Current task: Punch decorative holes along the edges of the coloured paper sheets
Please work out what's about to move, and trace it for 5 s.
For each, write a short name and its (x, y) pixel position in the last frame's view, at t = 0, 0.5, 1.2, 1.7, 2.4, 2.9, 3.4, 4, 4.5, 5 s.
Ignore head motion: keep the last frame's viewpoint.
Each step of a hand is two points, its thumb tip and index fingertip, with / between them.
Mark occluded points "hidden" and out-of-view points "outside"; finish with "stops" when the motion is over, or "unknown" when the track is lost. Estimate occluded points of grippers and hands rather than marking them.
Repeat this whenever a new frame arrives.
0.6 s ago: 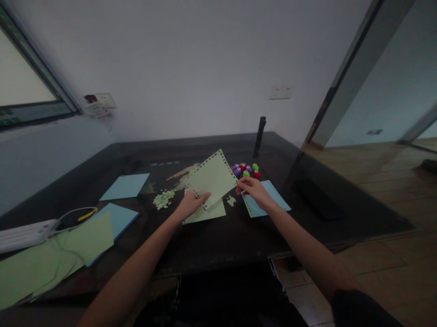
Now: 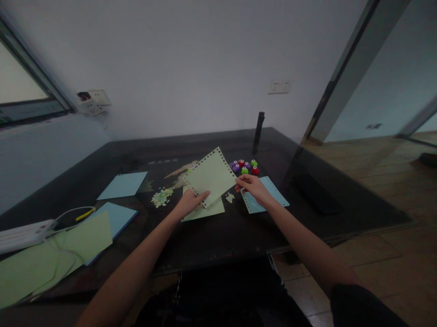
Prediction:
light green punched paper sheet: (210, 177) (210, 177) (211, 191) (209, 191) (210, 191) (210, 191) (210, 191) (229, 171) (265, 162) (266, 164)
left hand: (208, 192)/(209, 186) (209, 192)/(208, 193) (196, 181)/(194, 172) (219, 199)/(219, 204) (219, 200)/(218, 204) (218, 202)/(218, 204) (217, 199)/(218, 202) (216, 193)/(215, 195) (228, 196)/(229, 196) (225, 192)/(229, 189)
right hand: (235, 180)/(238, 184) (235, 182)/(238, 185) (229, 188)/(230, 191) (220, 199)/(221, 201) (220, 200)/(221, 201) (220, 200)/(221, 202) (219, 198)/(222, 199) (245, 171)/(245, 172) (285, 164)/(286, 165) (285, 167)/(284, 168)

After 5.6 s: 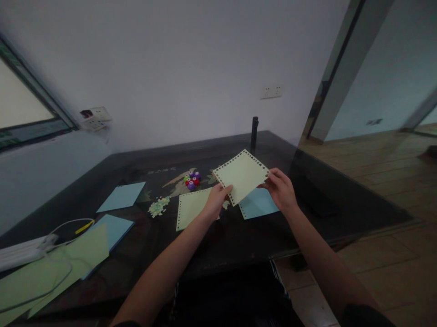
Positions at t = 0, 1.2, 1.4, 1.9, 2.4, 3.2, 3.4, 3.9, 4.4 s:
light green punched paper sheet: (241, 175) (256, 193) (257, 195) (257, 198) (257, 198) (256, 198) (256, 199) stops
left hand: (234, 185)/(235, 185) (243, 202)/(243, 200) (243, 204)/(244, 203) (242, 207)/(244, 205) (242, 207)/(244, 204) (251, 220)/(249, 204) (250, 219)/(249, 204) (230, 204)/(232, 192) (191, 201)/(191, 193)
right hand: (269, 174)/(267, 177) (270, 187)/(269, 186) (270, 189)/(269, 188) (269, 192)/(270, 190) (269, 193)/(270, 190) (267, 192)/(268, 188) (266, 191)/(267, 189) (261, 184)/(260, 184) (208, 197)/(207, 188)

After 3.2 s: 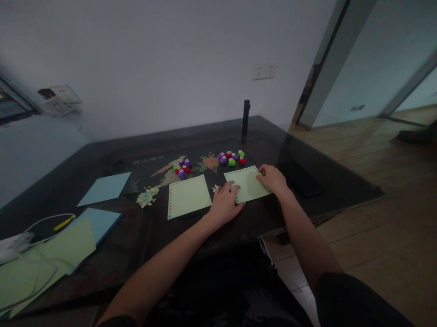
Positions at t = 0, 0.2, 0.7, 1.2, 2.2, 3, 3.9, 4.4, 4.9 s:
light green punched paper sheet: (189, 196) (189, 196) (189, 196) (189, 196) (189, 196) (187, 193) (184, 178) (193, 164) (211, 160)
left hand: (243, 204)/(241, 189) (242, 203)/(241, 189) (222, 190)/(223, 178) (182, 190)/(182, 181) (187, 193)/(183, 181) (185, 191)/(180, 177) (174, 179)/(176, 178) (170, 181)/(173, 179) (173, 175)/(175, 173)
right hand: (258, 176)/(259, 173) (258, 176)/(259, 174) (253, 169)/(252, 169) (199, 184)/(198, 176) (200, 186)/(198, 177) (198, 185)/(200, 186) (199, 176)/(202, 178) (206, 165)/(209, 168) (222, 168)/(221, 166)

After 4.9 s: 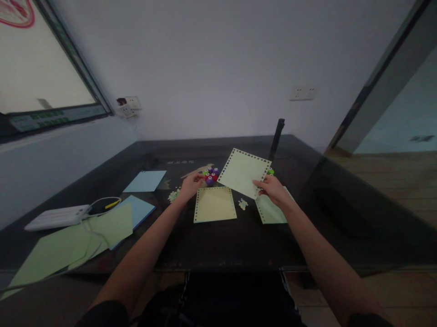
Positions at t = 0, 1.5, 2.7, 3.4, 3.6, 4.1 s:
light green punched paper sheet: (244, 173) (253, 164) (255, 165) (251, 165) stops
green craft punch: (206, 174) (223, 177) (240, 190) (241, 193) stops
left hand: (203, 180)/(204, 178) (223, 174)/(223, 172) (241, 192)/(240, 188) (244, 196)/(241, 191) (245, 195)/(242, 194) (245, 196)/(243, 195)
right hand: (253, 182)/(252, 180) (256, 180)/(257, 178) (252, 184)/(254, 180) (250, 186)/(251, 184) (247, 187)/(249, 187) (245, 190)/(248, 192)

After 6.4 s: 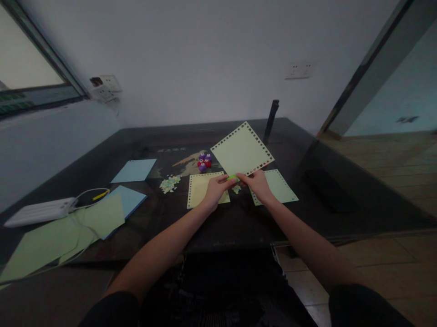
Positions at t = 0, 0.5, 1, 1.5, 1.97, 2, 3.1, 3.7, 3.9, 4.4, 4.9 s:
light green punched paper sheet: (242, 150) (242, 150) (241, 150) (242, 151) (242, 150) (242, 150) (251, 147) (253, 147) (252, 147) (258, 141) (292, 135)
green craft punch: (232, 177) (232, 177) (232, 178) (231, 179) (232, 178) (232, 178) (234, 180) (233, 184) (233, 185) (234, 184) (240, 183)
left hand: (238, 180)/(238, 178) (238, 180)/(238, 179) (238, 180)/(237, 180) (237, 180)/(236, 181) (238, 180)/(236, 181) (238, 180)/(236, 181) (240, 186)/(237, 174) (234, 192)/(240, 179) (233, 192)/(240, 180) (238, 189)/(238, 181) (240, 180)/(243, 177)
right hand: (237, 175)/(240, 179) (237, 174)/(240, 180) (236, 175)/(239, 180) (236, 175)/(240, 178) (236, 175)/(241, 178) (237, 175)/(241, 178) (242, 169)/(246, 174) (243, 168)/(246, 174) (243, 168)/(247, 174) (249, 164)/(250, 170) (275, 156)/(276, 160)

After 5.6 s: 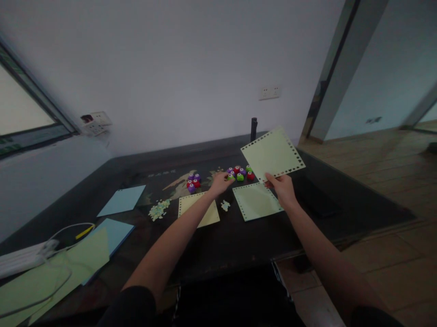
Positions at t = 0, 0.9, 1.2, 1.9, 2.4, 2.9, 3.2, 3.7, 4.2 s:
light green punched paper sheet: (272, 155) (270, 156) (269, 156) (259, 161) (247, 172) (254, 179) (258, 197) stops
left hand: (234, 180)/(233, 179) (231, 181)/(230, 178) (228, 179)/(227, 174) (223, 173)/(224, 168) (224, 179)/(225, 181) (239, 193)/(236, 190) (244, 207)/(244, 204) (245, 210)/(246, 208) (252, 221)/(250, 207)
right hand: (265, 174)/(266, 178) (264, 173)/(266, 179) (264, 173)/(266, 178) (258, 177)/(261, 182) (253, 185)/(254, 187) (270, 180)/(272, 173) (275, 194)/(277, 187) (275, 196)/(276, 189) (276, 195)/(277, 191)

